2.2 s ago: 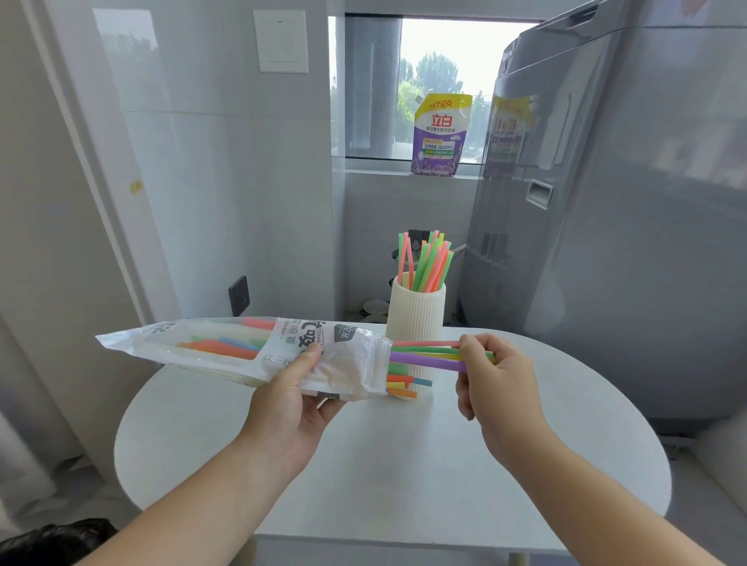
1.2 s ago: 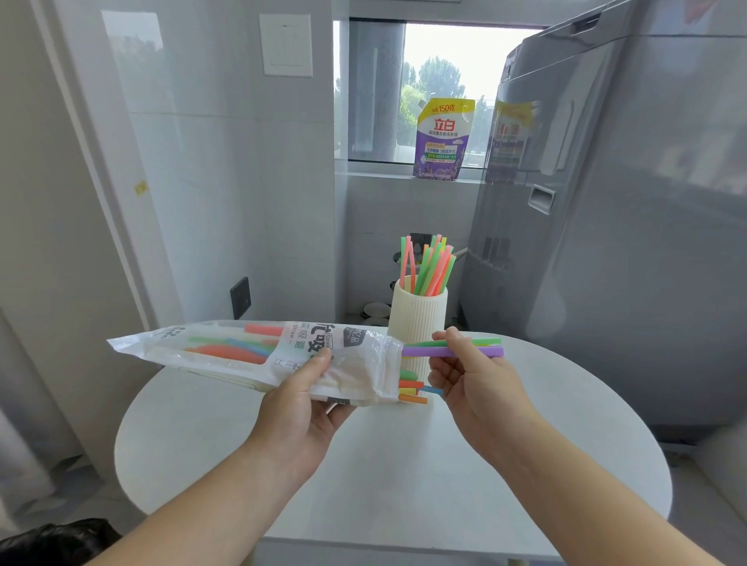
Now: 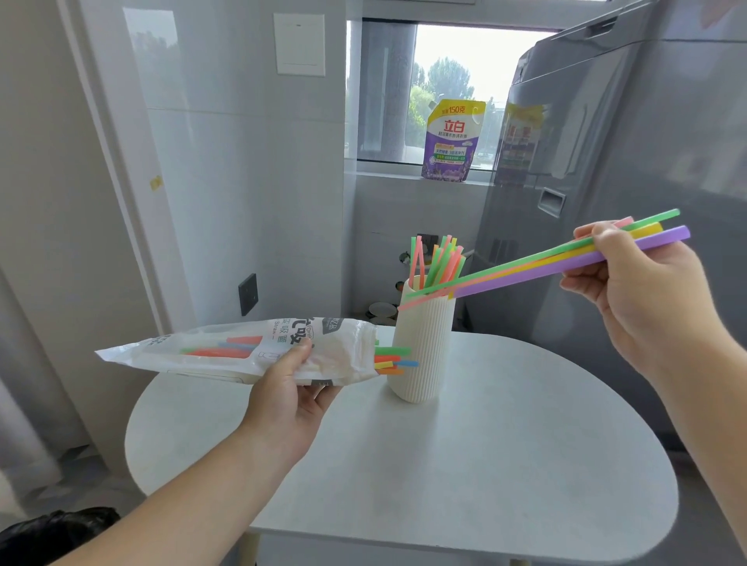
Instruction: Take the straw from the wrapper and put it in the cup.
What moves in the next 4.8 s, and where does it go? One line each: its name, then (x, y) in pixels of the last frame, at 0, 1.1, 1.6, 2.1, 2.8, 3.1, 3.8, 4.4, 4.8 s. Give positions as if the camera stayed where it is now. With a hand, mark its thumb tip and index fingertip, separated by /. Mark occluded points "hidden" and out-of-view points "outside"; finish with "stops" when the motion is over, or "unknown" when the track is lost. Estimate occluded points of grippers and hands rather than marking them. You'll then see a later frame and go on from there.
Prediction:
translucent plastic straw bag: (254, 350) (271, 350) (274, 350) (273, 350) (265, 344) (282, 346) (284, 346) (271, 348) (281, 352)
bunch of purple, green, yellow and pink straws: (549, 263) (477, 229) (445, 271) stops
bunch of green, blue and yellow straws: (392, 354) (401, 368) (403, 371) (403, 372) (394, 355) (404, 362) (406, 369) (395, 355) (411, 347)
left hand: (320, 339)/(318, 330) (329, 343)/(325, 329) (331, 345)/(331, 330) (332, 345)/(331, 330) (329, 341)/(328, 327) (341, 347)/(340, 334) (342, 349)/(340, 332) (332, 347)/(332, 334) (343, 350)/(339, 333)
right hand: (601, 226)/(578, 235) (489, 182)/(485, 205) (427, 228)/(454, 216) (450, 247)/(455, 215) (451, 363)/(443, 361) (424, 370)/(421, 353) (426, 362)/(423, 359) (459, 350)/(456, 356) (462, 331)/(455, 327)

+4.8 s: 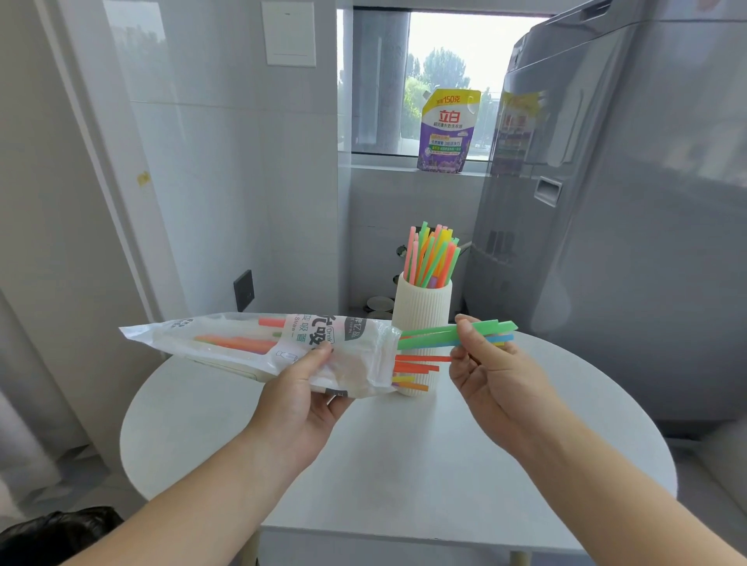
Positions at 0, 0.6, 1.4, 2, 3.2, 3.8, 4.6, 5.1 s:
translucent plastic straw bag: (274, 348) (271, 348) (248, 346) (255, 349) (267, 349) stops
bunch of green, blue and yellow straws: (406, 341) (422, 320) (501, 273) (543, 218) (437, 252) (429, 262) stops
bunch of orange, yellow and purple straws: (400, 366) (387, 351) (364, 343) (371, 352) (383, 363) (385, 364) (367, 353) (364, 364)
left hand: (337, 344)/(334, 328) (329, 340)/(328, 327) (308, 334)/(307, 323) (315, 339)/(313, 327) (324, 345)/(322, 329) (325, 345)/(324, 329) (329, 336)/(328, 322) (326, 331)/(329, 323)
right hand: (457, 323)/(451, 319) (473, 298)/(464, 301) (565, 231)/(549, 240) (582, 171)/(587, 182) (429, 228)/(451, 220) (426, 237)/(433, 203) (414, 361)/(415, 357) (420, 369)/(410, 366)

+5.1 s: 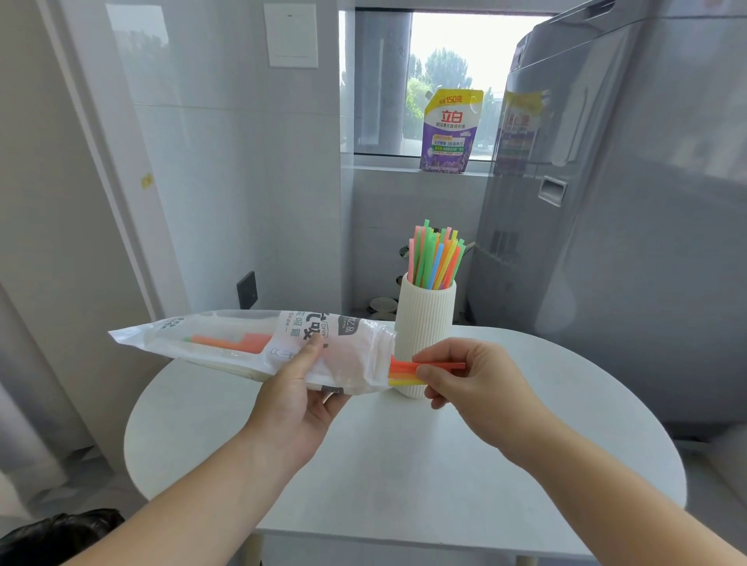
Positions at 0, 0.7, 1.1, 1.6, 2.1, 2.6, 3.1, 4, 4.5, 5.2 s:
translucent plastic straw bag: (268, 347) (262, 347) (269, 347) (276, 348) (260, 342) (237, 346) (246, 348) (258, 347) (291, 349) (311, 352)
bunch of orange, yellow and purple straws: (368, 366) (381, 349) (389, 349) (398, 345) (406, 338) (483, 299) (550, 233) (608, 209) (626, 198) (557, 170)
bunch of wide pink straws: hidden hidden hidden hidden hidden hidden (246, 345) (259, 343) (293, 348) (309, 350)
left hand: (329, 333)/(332, 325) (325, 330)/(324, 321) (331, 331)/(334, 320) (338, 332)/(338, 321) (323, 327)/(323, 317) (300, 329)/(301, 321) (306, 335)/(307, 325) (316, 337)/(318, 325) (349, 346)/(349, 332) (368, 352)/(367, 340)
right hand: (424, 371)/(414, 369) (456, 334)/(448, 330) (415, 341)/(404, 344) (426, 328)/(417, 328) (450, 320)/(436, 332) (509, 272)/(503, 287) (569, 203)/(566, 219) (619, 173)/(622, 192) (634, 163)/(634, 180) (573, 121)/(581, 142)

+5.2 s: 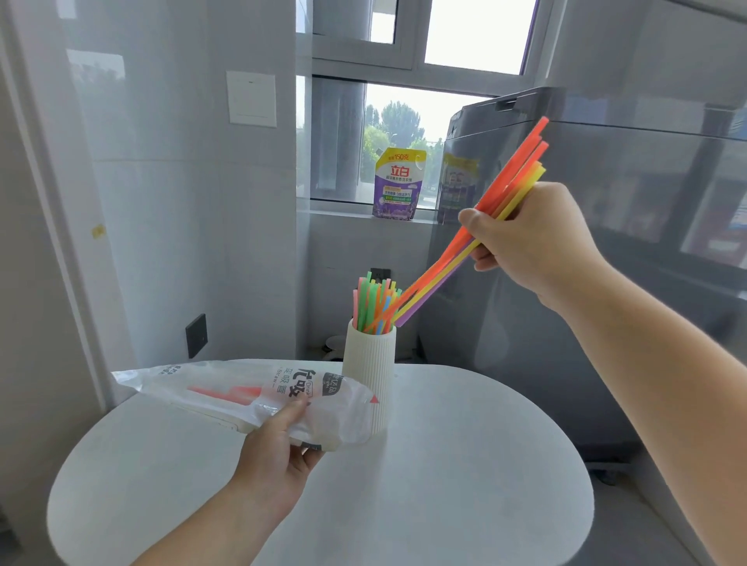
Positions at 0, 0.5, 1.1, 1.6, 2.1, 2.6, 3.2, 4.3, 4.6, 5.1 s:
bunch of orange, yellow and purple straws: (461, 243) (417, 248) (401, 249) (405, 258) (402, 254) (392, 253) (382, 259) (375, 307) (375, 313) (373, 314)
left hand: (314, 395)/(314, 383) (308, 396)/(309, 384) (300, 395)/(298, 381) (300, 397)/(299, 384) (301, 397)/(301, 384) stops
right hand: (469, 208)/(477, 223) (417, 215)/(426, 231) (404, 213)/(418, 232) (411, 220)/(423, 229) (407, 220)/(415, 225) (390, 222)/(405, 225) (378, 233)/(395, 242) (364, 277)/(384, 295) (365, 269)/(383, 270) (384, 270)/(385, 265)

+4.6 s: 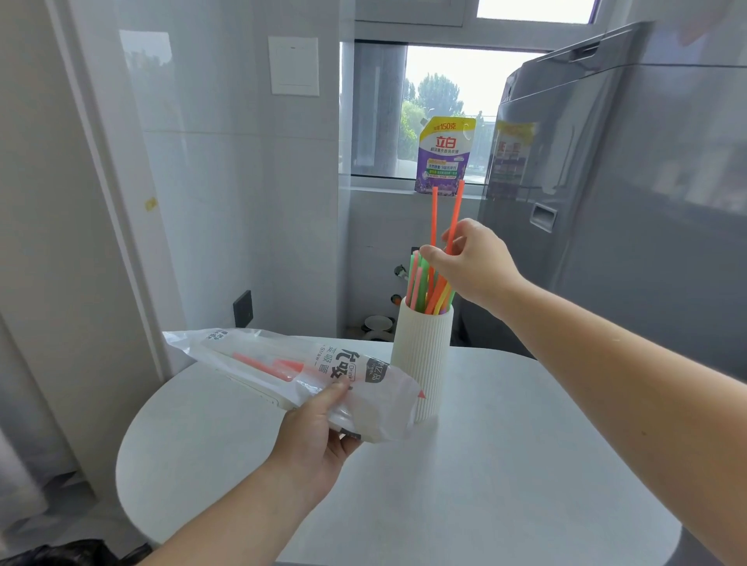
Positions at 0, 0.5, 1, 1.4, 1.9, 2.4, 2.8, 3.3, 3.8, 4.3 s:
translucent plastic straw bag: (302, 378) (302, 378) (303, 377) (300, 370) (323, 340) (342, 332) (310, 347) (292, 372) stops
bunch of wide pink straws: (299, 372) (298, 372) (299, 372) (300, 365) (342, 349) (378, 372) (380, 398) (404, 391) (416, 367) (436, 354)
bunch of green, orange, blue and yellow straws: hidden hidden hidden hidden (316, 353) (346, 371) (313, 367) (331, 380) (347, 391) (350, 390)
left hand: (354, 381)/(358, 370) (353, 381)/(356, 368) (353, 382)/(358, 370) (353, 376)/(358, 363) (392, 385)/(392, 355) (395, 388)/(411, 363) (372, 382)/(381, 364) (354, 378)/(358, 363) stops
right hand: (423, 242)/(442, 244) (444, 244)/(443, 239) (402, 255)/(409, 229) (460, 238)/(453, 233) (447, 398)/(418, 398) (434, 418)/(400, 418) (432, 414)/(410, 426) (422, 395)/(424, 390) (451, 369)/(449, 361) (476, 334)/(461, 327)

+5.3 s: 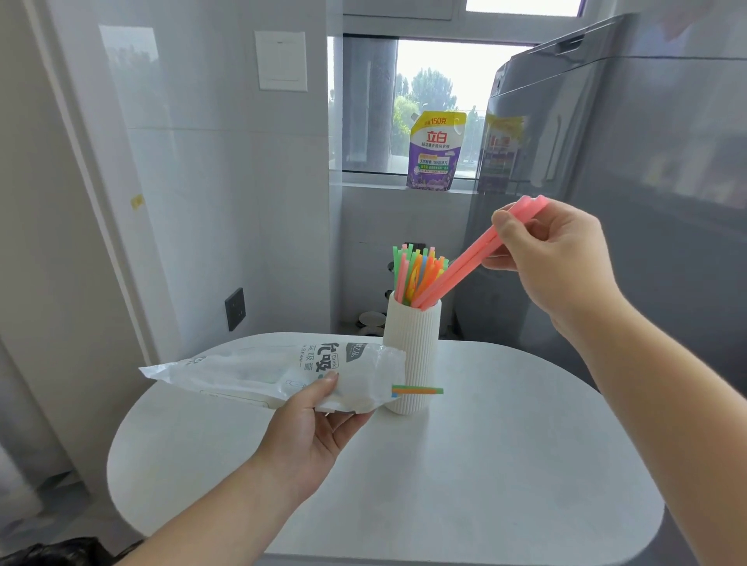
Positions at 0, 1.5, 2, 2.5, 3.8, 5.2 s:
translucent plastic straw bag: (288, 373) (287, 369) (314, 325) (309, 322) (249, 321) (320, 286)
bunch of wide pink straws: (481, 251) (419, 286) stops
bunch of green, orange, blue and yellow straws: (341, 389) (344, 386) (330, 363) (331, 364) (346, 364) (340, 364)
left hand: (341, 375)/(346, 360) (345, 373)/(347, 356) (380, 373)/(386, 350) (369, 368)/(385, 349) (352, 371)/(342, 337) (361, 381)/(364, 338)
right hand: (502, 213)/(495, 221) (454, 318)/(440, 310) (415, 414)/(396, 410) (446, 398)/(408, 421) (418, 396)/(415, 401) (395, 390)/(349, 419)

